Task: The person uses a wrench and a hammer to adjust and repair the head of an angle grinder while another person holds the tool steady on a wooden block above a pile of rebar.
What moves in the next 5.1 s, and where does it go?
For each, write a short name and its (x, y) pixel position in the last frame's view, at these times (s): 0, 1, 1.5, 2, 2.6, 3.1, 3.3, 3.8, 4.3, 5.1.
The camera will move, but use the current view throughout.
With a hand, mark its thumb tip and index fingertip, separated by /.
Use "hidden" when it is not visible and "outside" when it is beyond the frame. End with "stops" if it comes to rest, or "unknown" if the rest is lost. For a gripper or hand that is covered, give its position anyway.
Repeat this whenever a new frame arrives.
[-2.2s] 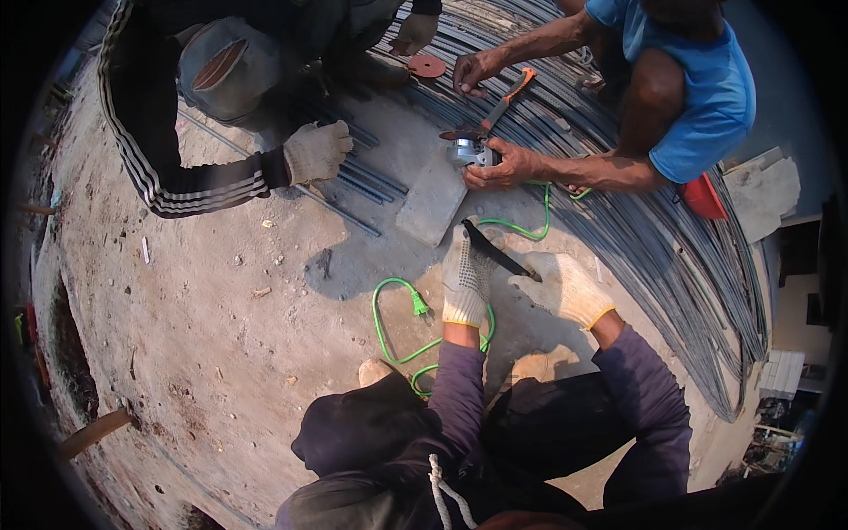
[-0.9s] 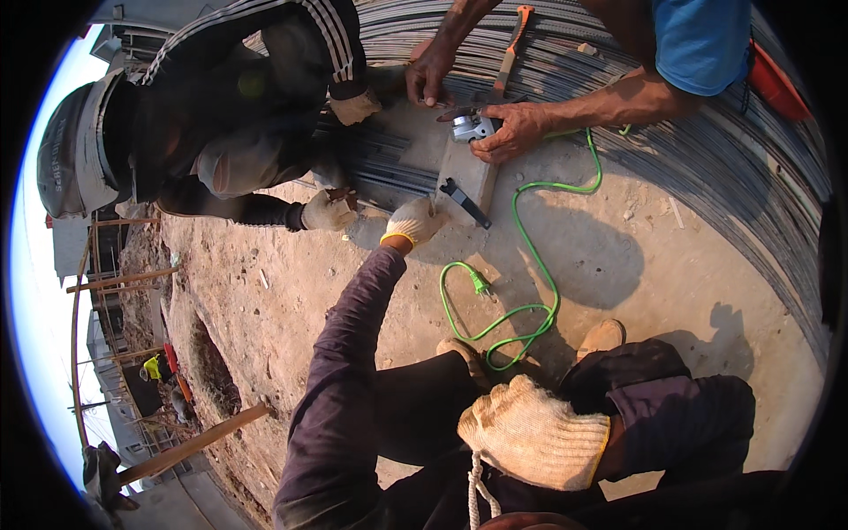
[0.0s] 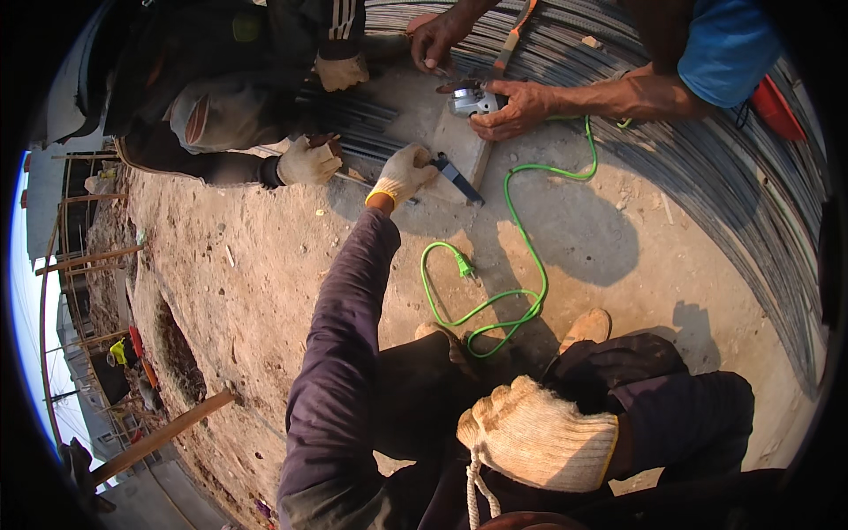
black flat spanner wrench: (458, 180) (458, 180) (458, 180) (458, 180) (458, 180) (458, 180) (458, 180) (458, 180) (457, 158) (476, 154)
left hand: (434, 173)/(422, 159) (437, 188)/(435, 160) (435, 191)/(431, 158) (436, 186)/(435, 157) (439, 189)/(437, 162) (431, 188)/(423, 169) (396, 186)/(383, 188) (415, 176)/(405, 186) (464, 158)/(444, 156) (451, 118)/(466, 105)
right hand: (486, 448)/(482, 432) (487, 448)/(482, 430) (491, 450)/(486, 429) (491, 457)/(483, 433) (499, 455)/(492, 428) (495, 455)/(493, 424) (488, 452)/(484, 427) (489, 444)/(490, 424) (478, 431)/(478, 413) (470, 268)/(487, 241)

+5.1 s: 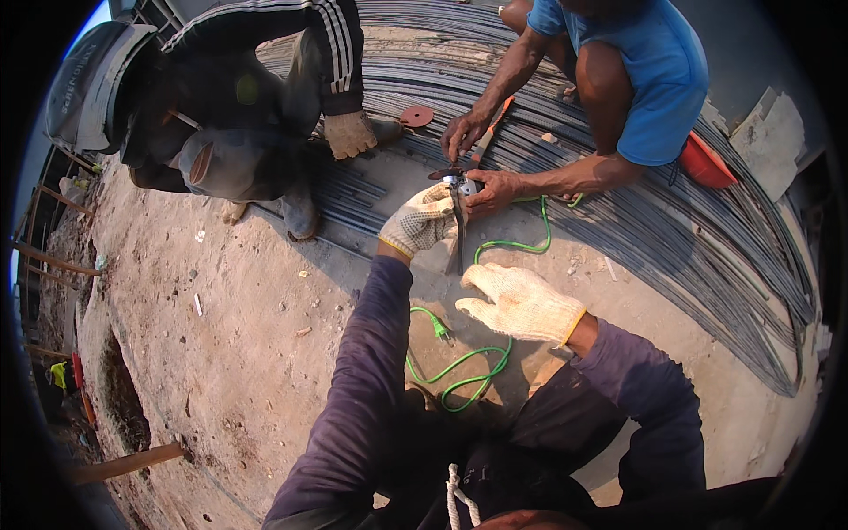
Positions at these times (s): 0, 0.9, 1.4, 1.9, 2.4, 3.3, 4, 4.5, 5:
black flat spanner wrench: (458, 228) (491, 232) (480, 211) (426, 262) (430, 249) stops
left hand: (443, 197)/(454, 189) (463, 193)/(479, 186) (459, 189)/(474, 181) (413, 244)/(415, 244) (409, 234)/(406, 236) (407, 238)/(401, 242) (420, 231)/(411, 239) (429, 237)/(415, 233) (431, 226)/(416, 225)
right hand: (465, 304)/(475, 286) (488, 242)/(498, 239) (484, 248)/(495, 248) (468, 399)/(458, 371) (482, 429)/(482, 407) (495, 445)/(488, 425) (491, 450)/(489, 425) (490, 448)/(486, 424) (488, 435)/(490, 412)

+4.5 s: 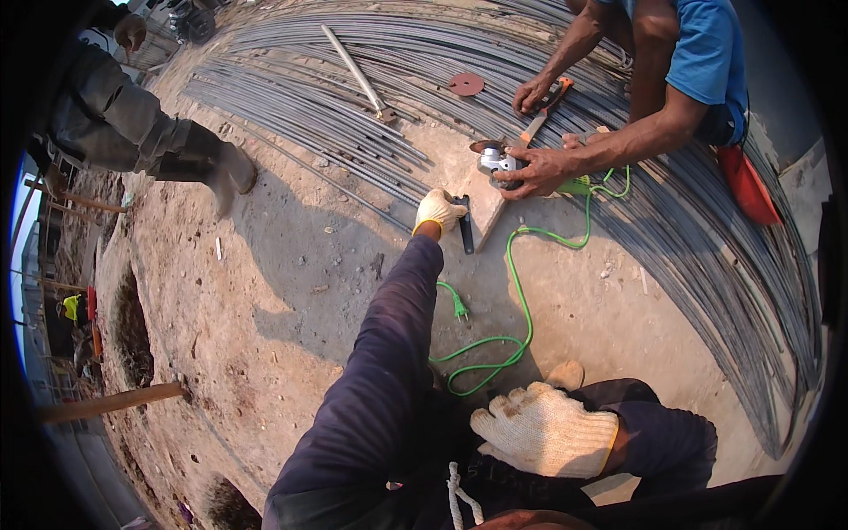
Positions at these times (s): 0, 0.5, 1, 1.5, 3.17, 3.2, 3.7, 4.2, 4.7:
left hand: (464, 211)/(450, 204) (468, 200)/(452, 196) (493, 177)/(477, 150) (500, 178)/(489, 153) (483, 186)/(481, 155) (484, 185)/(481, 155) (491, 189)/(482, 158) (487, 181)/(483, 152) (488, 182)/(484, 150)
right hand: (487, 451)/(489, 425) (488, 437)/(495, 413) (498, 343)/(512, 320) (582, 260)/(595, 244) (527, 190)/(515, 180) (521, 190)/(510, 180) (551, 213)/(545, 185) (521, 200)/(518, 170) (530, 206)/(521, 175)

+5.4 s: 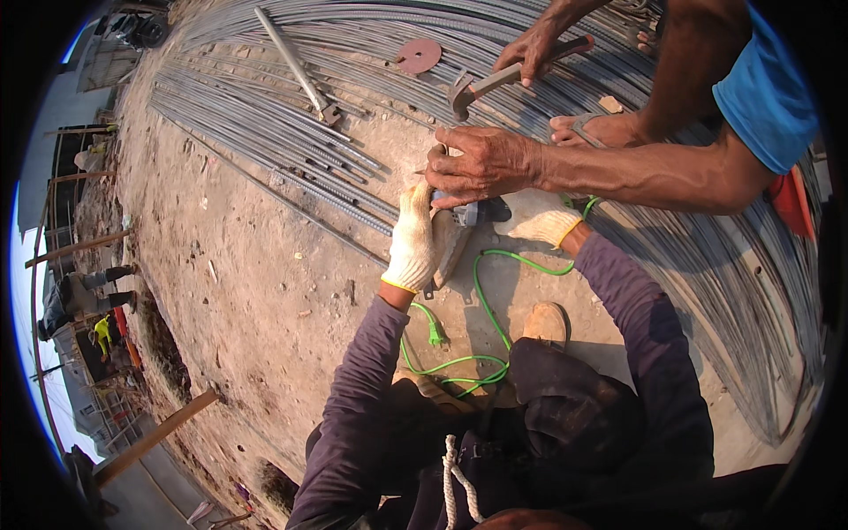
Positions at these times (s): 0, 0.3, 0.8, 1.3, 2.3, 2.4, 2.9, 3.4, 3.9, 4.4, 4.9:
right hand: (501, 232)/(497, 196) (497, 232)/(497, 206) (495, 233)/(503, 209) (498, 231)/(506, 215) (507, 227)/(512, 201) (508, 229)/(512, 201) (509, 227)/(515, 202) (509, 226)/(520, 215) (509, 224)/(517, 210) (506, 228)/(512, 207) (505, 234)/(500, 199)

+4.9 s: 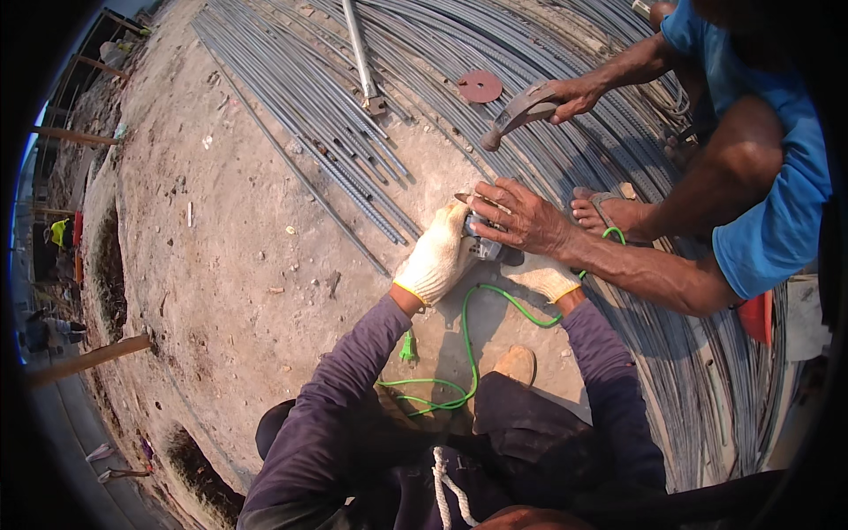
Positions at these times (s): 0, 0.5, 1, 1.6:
right hand: (501, 273)/(503, 241) (500, 272)/(506, 241) (505, 265)/(505, 242) (516, 252)/(511, 236)

